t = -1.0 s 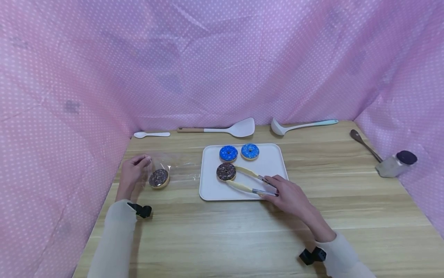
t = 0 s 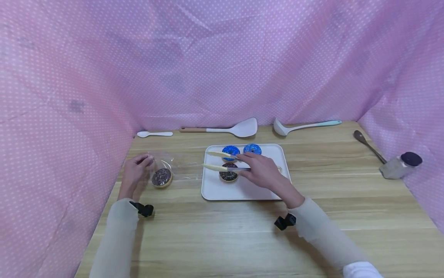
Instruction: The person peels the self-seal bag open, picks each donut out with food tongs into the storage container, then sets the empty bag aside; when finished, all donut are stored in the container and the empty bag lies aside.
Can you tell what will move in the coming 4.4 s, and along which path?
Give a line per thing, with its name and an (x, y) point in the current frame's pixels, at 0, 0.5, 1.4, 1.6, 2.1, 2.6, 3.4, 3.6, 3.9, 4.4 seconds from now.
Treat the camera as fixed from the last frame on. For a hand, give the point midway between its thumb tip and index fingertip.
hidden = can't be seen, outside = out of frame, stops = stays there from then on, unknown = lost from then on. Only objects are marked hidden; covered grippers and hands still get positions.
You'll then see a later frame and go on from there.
cream-tipped metal food tongs: (230, 163) (212, 164) (194, 168) (192, 169) (189, 171) (193, 169) (217, 165) (225, 163) (239, 161) (264, 160)
chocolate sprinkle donut: (162, 178) (162, 178) (162, 178) (162, 178) (162, 178) (164, 173) (187, 166) (195, 162) (207, 160) (232, 153)
right hand: (235, 166) (217, 165) (198, 168) (196, 169) (193, 172) (197, 170) (223, 165) (231, 164) (244, 163) (272, 163)

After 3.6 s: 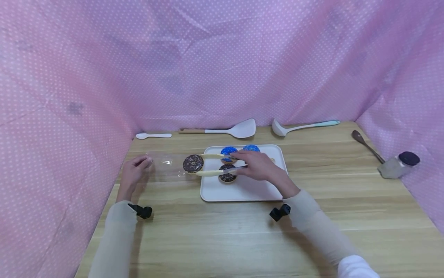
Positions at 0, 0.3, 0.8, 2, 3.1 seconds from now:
cream-tipped metal food tongs: (224, 164) (237, 162) (263, 161) (282, 176) (316, 159)
chocolate sprinkle donut: (194, 164) (205, 161) (231, 154) (251, 170) (251, 171)
left hand: (146, 159) (146, 159) (146, 160) (151, 163) (154, 167)
right hand: (230, 165) (243, 164) (271, 163) (290, 178) (319, 165)

